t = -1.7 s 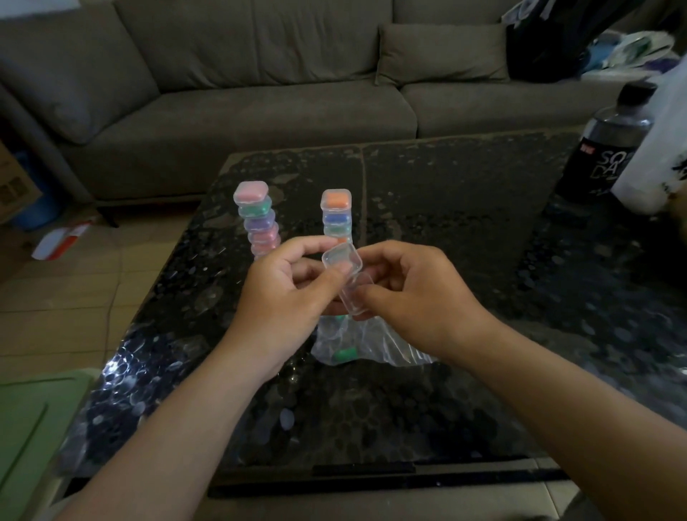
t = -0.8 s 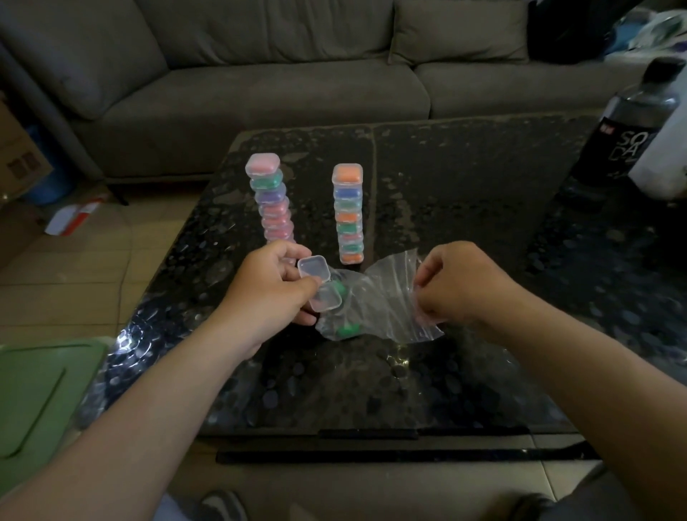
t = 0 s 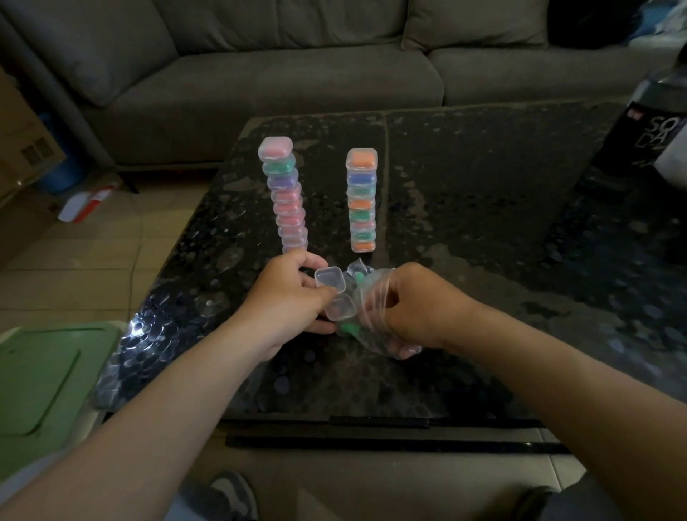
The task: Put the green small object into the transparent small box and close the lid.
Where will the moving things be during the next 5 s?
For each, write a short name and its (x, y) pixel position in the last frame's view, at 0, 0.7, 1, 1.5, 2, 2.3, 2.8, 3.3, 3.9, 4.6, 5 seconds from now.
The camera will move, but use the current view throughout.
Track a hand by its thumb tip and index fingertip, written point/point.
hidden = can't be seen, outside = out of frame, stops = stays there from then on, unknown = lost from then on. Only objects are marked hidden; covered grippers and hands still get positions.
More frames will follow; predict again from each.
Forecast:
small transparent hinged box: (336, 293) (334, 295) (334, 296) (335, 295) (355, 277) (357, 274) (356, 271) (336, 275) (348, 304) (344, 302) (346, 298)
small green earplug: (349, 328) (349, 328) (363, 316) (414, 270) (370, 256) (355, 276) (357, 282) (343, 281) (352, 312) (348, 310) (351, 305)
clear plastic zip bag: (372, 309) (369, 310) (374, 305) (393, 293) (379, 311) (379, 311) (379, 311) (397, 296) (390, 302) (383, 297) (387, 294)
left hand: (341, 288)/(332, 266) (339, 291)/(334, 269) (339, 294)/(333, 272) (335, 295)/(333, 269) (355, 273)/(357, 245) (360, 267)/(361, 240) (363, 270)/(359, 235) (343, 283)/(340, 256) (356, 312)/(349, 271) (345, 310)/(357, 292) (350, 307)/(366, 295)
right hand: (380, 327)/(373, 334) (351, 326)/(359, 326) (376, 314)/(372, 314) (413, 258)/(401, 256) (376, 262)/(358, 234) (366, 278)/(345, 246) (362, 281)/(344, 251) (433, 254)/(430, 245) (367, 294)/(374, 306) (368, 295)/(363, 286) (370, 291)/(362, 274)

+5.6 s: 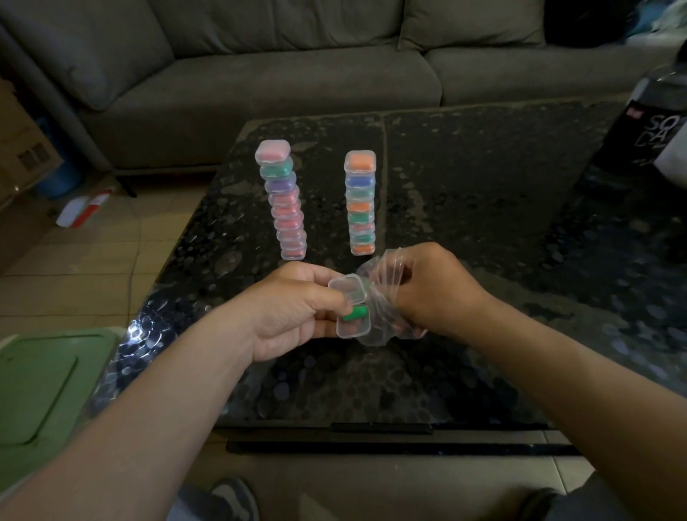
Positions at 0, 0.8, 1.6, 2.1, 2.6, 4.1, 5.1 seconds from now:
small transparent hinged box: (350, 306) (344, 312) (328, 293) (343, 273) (350, 268) (361, 270) (364, 263)
small green earplug: (355, 314) (348, 318) (332, 303) (349, 280) (358, 275) (366, 265) (364, 262)
small green earplug: (363, 282) (363, 286) (405, 266) (379, 264) (360, 284) (364, 276) (364, 267)
clear plastic zip bag: (386, 298) (383, 293) (385, 282) (374, 294) stops
left hand: (349, 312)/(366, 297) (343, 320)/(355, 298) (330, 302)/(329, 269) (348, 276)/(342, 260) (356, 270)/(353, 254) (364, 274)/(378, 266) (355, 277)/(366, 254)
right hand: (364, 292)/(363, 281) (366, 288)/(364, 279) (410, 269)/(412, 257) (385, 263)/(387, 256) (366, 280)/(366, 277) (368, 271)/(355, 257) (371, 272)/(363, 253)

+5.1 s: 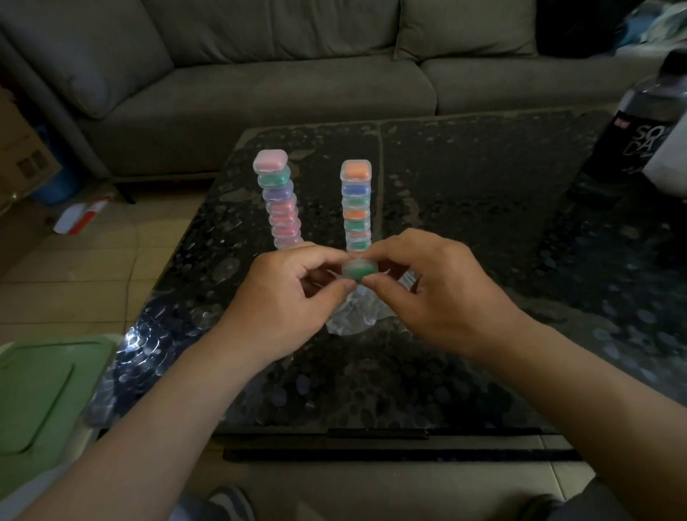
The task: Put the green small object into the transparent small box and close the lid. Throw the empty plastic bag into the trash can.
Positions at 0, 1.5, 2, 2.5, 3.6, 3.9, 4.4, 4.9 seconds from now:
small transparent hinged box: (360, 270) (357, 156) (357, 156) (357, 156) (357, 156) (357, 156) hidden hidden
small green earplug: (360, 269) (357, 154) (357, 153) (357, 153) (357, 153) (357, 153) hidden hidden
small green earplug: (360, 274) (357, 159) (357, 160) (357, 160) (357, 160) (357, 160) hidden hidden
clear plastic zip bag: (367, 304) (367, 304) (367, 304) (377, 288) (215, 329) (97, 346) (58, 346) (70, 348)
green trash can lid: (45, 405) (45, 405) (45, 405) (45, 405) (45, 405) (45, 405) (60, 413) (71, 405)
left hand: (351, 284)/(361, 261) (354, 213)/(339, 152) (339, 223)/(325, 168) (366, 308)/(350, 261) (149, 256)/(147, 238) (56, 276)/(47, 265) (92, 396)/(49, 367) (92, 408)/(73, 381)
right hand: (367, 278)/(358, 261) (361, 213)/(371, 153) (399, 210)/(409, 171) (387, 263)/(400, 268) (258, 292)/(244, 270) (148, 305)/(136, 286) (102, 314)/(85, 298) (104, 317)/(91, 304)

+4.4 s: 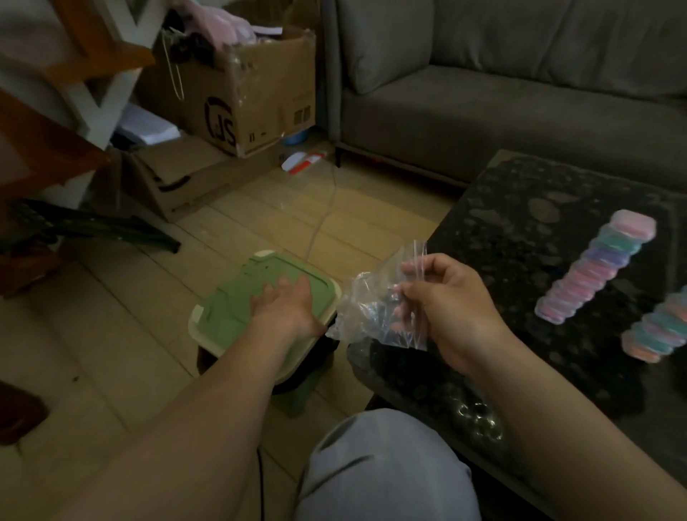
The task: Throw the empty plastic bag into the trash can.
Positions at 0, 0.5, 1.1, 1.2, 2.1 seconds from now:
clear plastic zip bag: (382, 303) (372, 301) (357, 293) (337, 289) hidden
green trash can lid: (261, 312) (265, 309) (267, 272) (270, 267) (283, 311)
left hand: (325, 329)/(303, 288) (311, 333)/(304, 305) (299, 289)/(291, 275) (288, 272)/(281, 265) (293, 244)/(272, 237)
right hand: (406, 289)/(401, 270) (394, 288)/(389, 272) (377, 284)/(373, 267) (359, 280)/(354, 263) (349, 250)/(348, 251)

